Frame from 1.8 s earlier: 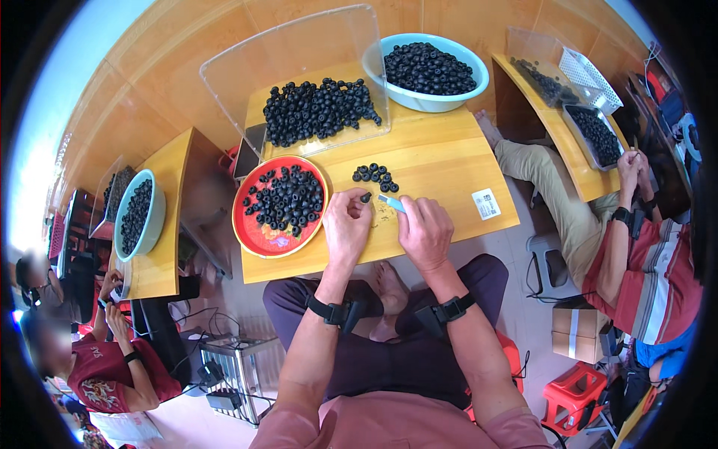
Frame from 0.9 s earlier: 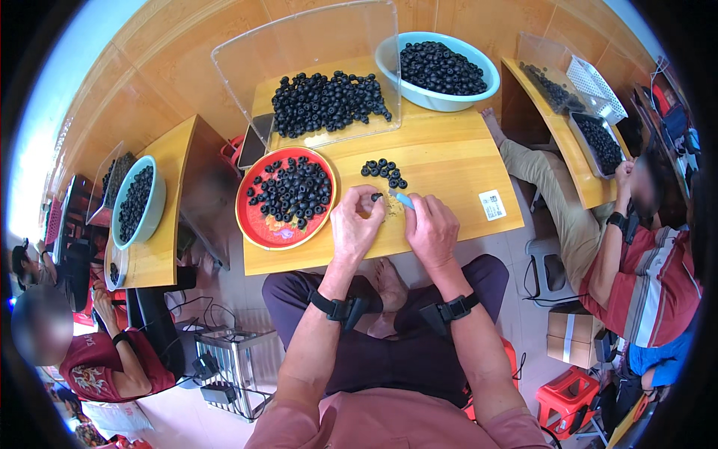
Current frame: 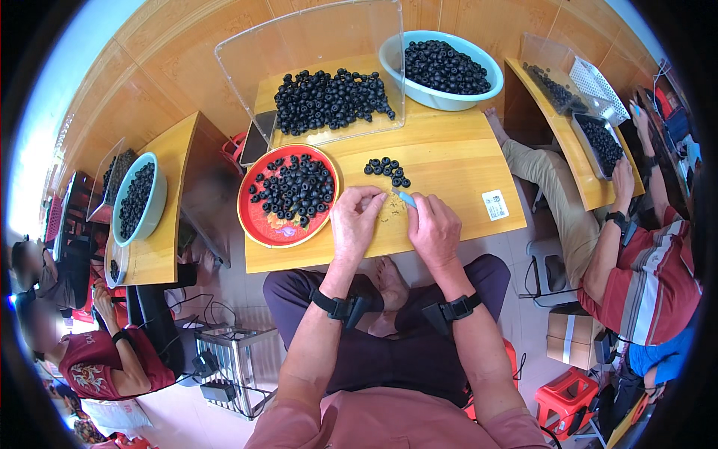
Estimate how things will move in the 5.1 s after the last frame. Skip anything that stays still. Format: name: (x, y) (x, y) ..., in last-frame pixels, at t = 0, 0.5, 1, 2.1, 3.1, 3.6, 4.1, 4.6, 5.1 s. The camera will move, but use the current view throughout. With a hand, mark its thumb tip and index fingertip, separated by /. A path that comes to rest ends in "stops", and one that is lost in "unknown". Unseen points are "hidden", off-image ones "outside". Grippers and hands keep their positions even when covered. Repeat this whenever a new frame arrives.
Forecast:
small blue-handled knife: (406, 199) (398, 204) (397, 204) (407, 194) (400, 200) (401, 201) (410, 195) (413, 193) (422, 180)
small black ring-shaped piece: hidden hidden hidden hidden hidden hidden (367, 171) (375, 173) (376, 197)
left hand: (383, 198)/(376, 193) (386, 203)/(380, 187) (388, 204)/(383, 188) (384, 197)/(380, 190) (372, 197)/(365, 194) (366, 204)/(362, 197) (349, 204)/(349, 193) (375, 180)/(373, 169) (381, 202)/(378, 192)
right hand: (412, 204)/(417, 199) (406, 210)/(409, 201) (403, 211)/(408, 203) (410, 201)/(414, 198) (407, 206)/(411, 203) (413, 207)/(411, 197) (413, 204)/(416, 197) (417, 199)/(419, 192) (420, 192)/(411, 188)

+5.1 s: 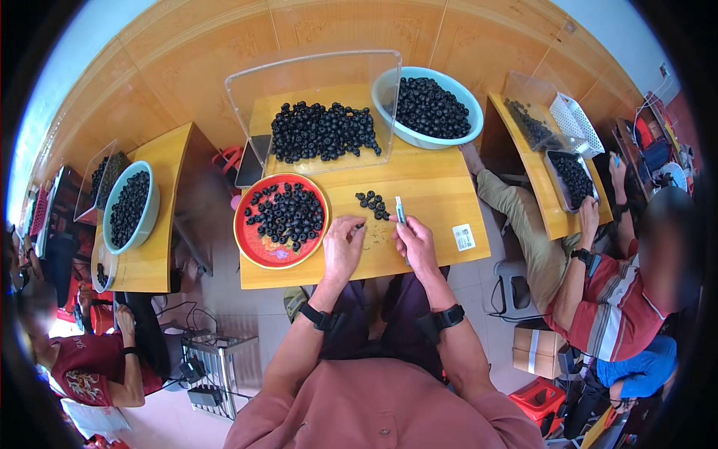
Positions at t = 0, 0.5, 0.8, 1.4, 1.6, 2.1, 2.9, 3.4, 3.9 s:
small blue-handled knife: (401, 212) (402, 210) (398, 213) (382, 230) (382, 228) (373, 234) (378, 230) stops
small black ring-shaped piece: (359, 226) (358, 224) (356, 224) (360, 225) (361, 225) (364, 228) (362, 227) (330, 225) hidden
left hand: (363, 229)/(361, 220) (362, 228)/(360, 220) (360, 229)/(359, 218) (364, 228)/(360, 217) (364, 230)/(359, 220) (366, 233)/(362, 218) (365, 229)/(356, 217) (331, 229)/(328, 224) (350, 202)/(360, 188)
right hand: (398, 223)/(390, 218) (401, 221)/(391, 219) (397, 223)/(388, 223) (387, 236)/(389, 227) (386, 236)/(390, 228) (380, 240)/(382, 231) (386, 237)/(387, 230) stops

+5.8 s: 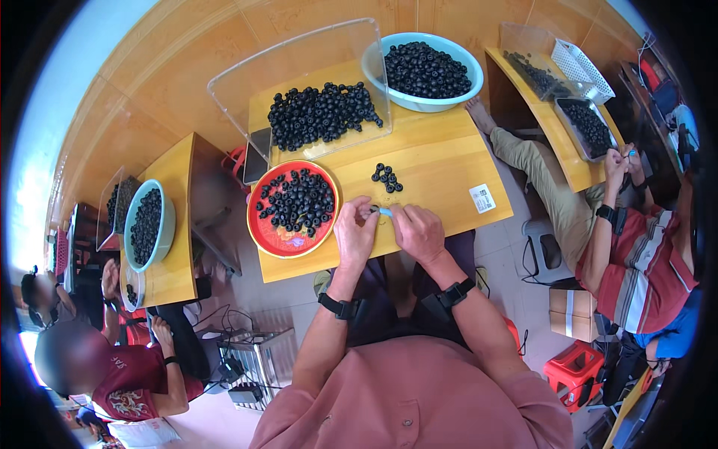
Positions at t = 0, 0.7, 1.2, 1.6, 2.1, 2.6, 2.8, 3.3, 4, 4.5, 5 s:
small black ring-shaped piece: (374, 209) (359, 214) hidden hidden hidden hidden hidden hidden hidden hidden hidden
small black ring-shaped piece: (376, 177) (376, 177) (376, 177) (373, 176) (370, 192) (377, 200) (379, 201) (380, 202) (365, 211) hidden hidden
left hand: (376, 213)/(366, 199) (359, 217)/(355, 209) (344, 188)/(344, 178) (374, 183)/(369, 173) (371, 197)/(368, 187) (379, 205)/(373, 191) (379, 206)/(373, 191) (382, 207)/(373, 193) (364, 214)/(358, 208) (307, 200)/(303, 187) (378, 169)/(375, 158)

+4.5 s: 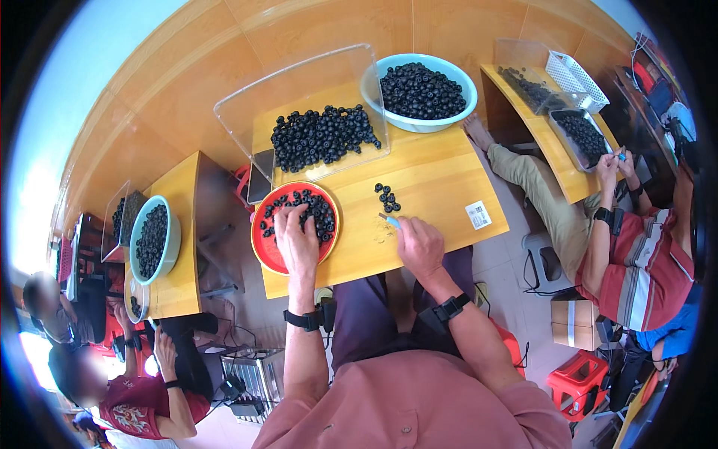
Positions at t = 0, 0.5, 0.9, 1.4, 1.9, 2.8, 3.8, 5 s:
small black ring-shaped piece: (379, 187) (379, 185) (374, 200) (377, 222) (378, 222) (374, 223) hidden hidden
small black ring-shaped piece: hidden hidden (387, 200) (387, 200) (387, 200) (387, 200) (385, 201) (379, 218)
left hand: (310, 219)/(306, 206) (378, 189)/(376, 178) (377, 205)/(372, 197) (380, 226)/(372, 213) (380, 228)/(372, 215) (376, 227)/(366, 218) (382, 208)/(383, 195) (382, 222)/(376, 208)

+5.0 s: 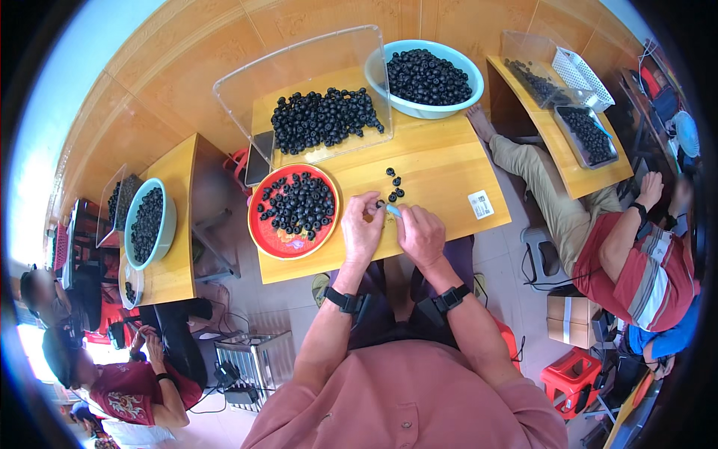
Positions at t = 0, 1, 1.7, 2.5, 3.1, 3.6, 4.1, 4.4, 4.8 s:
small black ring-shaped piece: (393, 198) (393, 198) (393, 198) (393, 198) (385, 195) (372, 197) (380, 205) stops
left hand: (381, 208)/(375, 194) (384, 210)/(374, 197) (383, 210)/(376, 198) (315, 202)/(311, 192) (388, 203)/(384, 193) (376, 204)/(369, 193) (384, 210)/(379, 198) (385, 211)/(379, 199) (384, 211)/(372, 194)

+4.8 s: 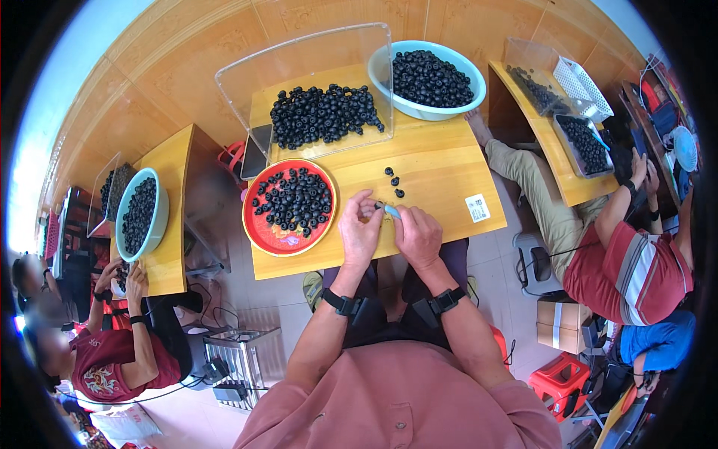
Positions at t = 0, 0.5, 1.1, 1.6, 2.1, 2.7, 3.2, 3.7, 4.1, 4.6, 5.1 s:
small blue-handled knife: (390, 210) (388, 211) (390, 210) (392, 205) (400, 198) (403, 201) (402, 202) (397, 209) (391, 212) (392, 212) (395, 205)
right hand: (396, 215)/(400, 210) (395, 216)/(399, 211) (395, 216)/(399, 212) (398, 212)/(403, 209) (403, 206)/(407, 201) (408, 207)/(413, 202) (408, 209)/(412, 203) (403, 213)/(405, 208) (399, 216)/(402, 211) (398, 216)/(402, 212) (402, 211)/(405, 205)

